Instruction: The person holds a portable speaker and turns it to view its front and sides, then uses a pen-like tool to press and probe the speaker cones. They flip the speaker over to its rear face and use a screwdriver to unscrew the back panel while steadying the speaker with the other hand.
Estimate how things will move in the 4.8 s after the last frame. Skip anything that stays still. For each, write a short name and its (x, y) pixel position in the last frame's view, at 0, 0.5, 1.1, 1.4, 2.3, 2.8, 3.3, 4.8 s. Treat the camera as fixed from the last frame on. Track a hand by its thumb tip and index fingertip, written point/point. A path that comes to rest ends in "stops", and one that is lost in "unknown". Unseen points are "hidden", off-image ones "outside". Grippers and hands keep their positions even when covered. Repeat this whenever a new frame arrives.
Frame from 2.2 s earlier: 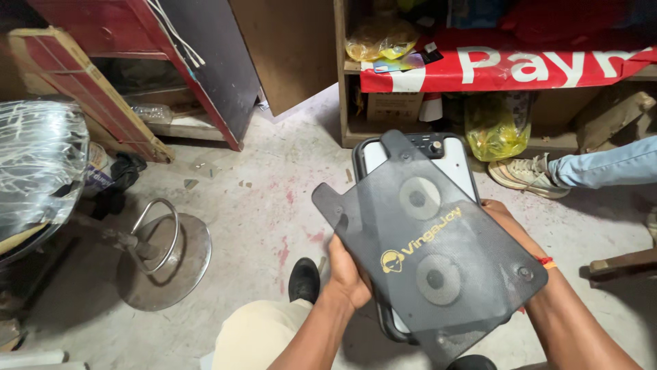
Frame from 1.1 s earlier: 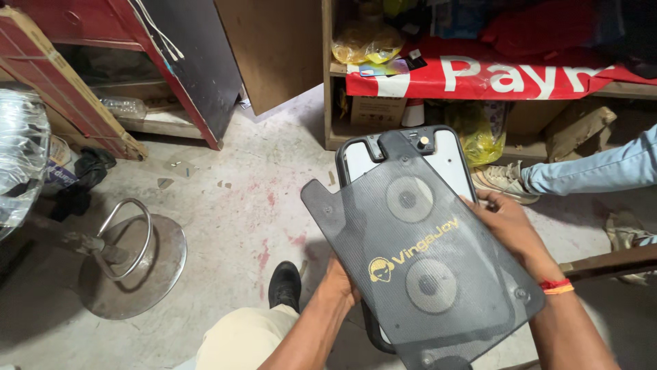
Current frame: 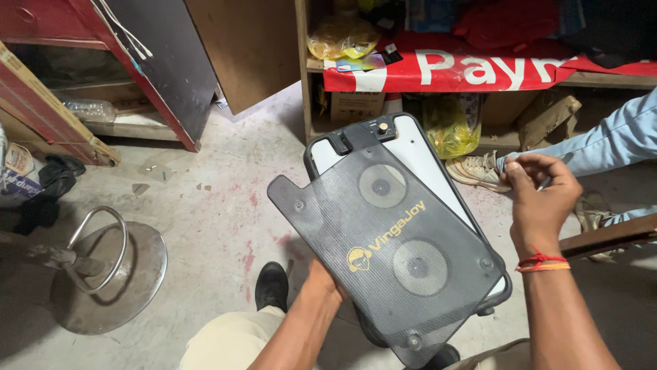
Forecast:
black portable speaker: (402, 226) (395, 219) (385, 213) (384, 211) (404, 235) (406, 236) (408, 231) (398, 217)
black mesh VingaJoy speaker grille: (389, 247) (383, 239) (373, 235) (373, 230) (393, 253) (398, 246) (427, 227) (407, 214)
thin black screwdriver: (534, 177) (511, 160) (473, 174) (457, 179) (426, 187) (445, 179) (490, 174) (472, 176)
left hand: (342, 224)/(357, 224) (337, 222)/(353, 221) (327, 222)/(344, 220) (327, 224)/(344, 222) (350, 224)/(369, 222) (353, 217)/(373, 217) (343, 212)/(370, 223) (318, 195)/(358, 192)
right hand: (512, 162)/(520, 161) (502, 141)/(488, 126) (467, 147)/(462, 170) (426, 191)/(437, 188) (395, 201)/(409, 191) (419, 191)/(421, 191) (457, 171)/(454, 165) (441, 165)/(440, 162)

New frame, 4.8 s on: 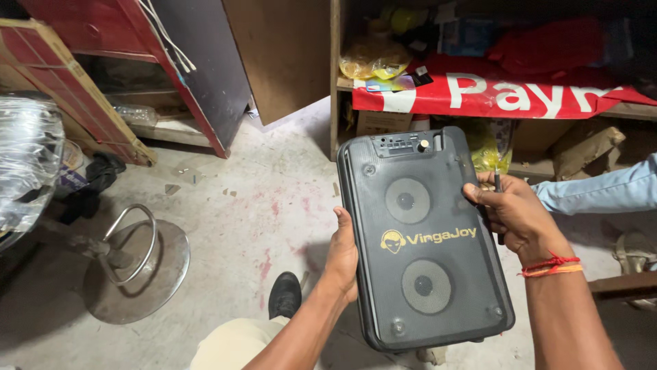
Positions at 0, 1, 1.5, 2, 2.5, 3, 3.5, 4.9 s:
black portable speaker: (418, 238) (424, 239) (424, 239) (423, 239) (421, 238) (422, 238) (419, 235) (407, 228)
black mesh VingaJoy speaker grille: (428, 236) (432, 236) (432, 236) (430, 237) (427, 236) (427, 236) (424, 233) (409, 227)
thin black screwdriver: (499, 202) (503, 201) (503, 200) (501, 199) (501, 195) (506, 184) (504, 184) (495, 206)
left hand: (338, 210)/(379, 209) (355, 215)/(388, 219) (355, 215)/(388, 219) (365, 217)/(383, 221) (364, 214)/(384, 218) (365, 212)/(386, 218) (368, 212)/(383, 213) (368, 210)/(373, 210)
right hand: (467, 188)/(466, 185) (471, 188)/(475, 187) (471, 189)/(477, 187) (467, 189)/(470, 186) (462, 189)/(473, 191) (461, 190)/(480, 189) (460, 189)/(472, 180) (463, 188)/(465, 197)

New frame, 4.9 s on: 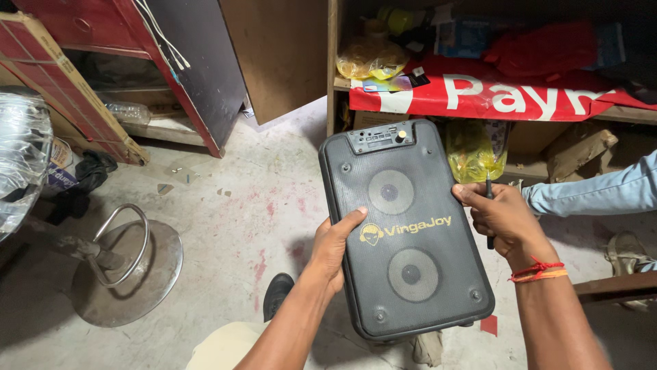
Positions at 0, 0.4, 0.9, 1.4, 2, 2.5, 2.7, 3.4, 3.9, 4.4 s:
black portable speaker: (402, 229) (400, 229) (399, 230) (397, 231) (389, 225) (365, 205) stops
black mesh VingaJoy speaker grille: (404, 228) (402, 228) (402, 229) (400, 230) (392, 223) (368, 203) stops
thin black screwdriver: (490, 208) (487, 208) (486, 208) (481, 208) (498, 183) (380, 277) (380, 278) (392, 274) (389, 277) (384, 278)
left hand: (363, 211)/(369, 211) (362, 212)/(367, 211) (361, 211)/(365, 210) (360, 212)/(365, 213) (351, 206)/(356, 207) (326, 191)/(335, 191) stops
right hand: (459, 190)/(460, 199) (456, 192)/(454, 196) (455, 192)/(454, 196) (453, 191)/(456, 202) (451, 197)/(453, 192) (375, 302)/(374, 285) (374, 303)/(375, 286) (384, 293)/(375, 285) (380, 296)/(377, 287) (379, 295)/(372, 285)

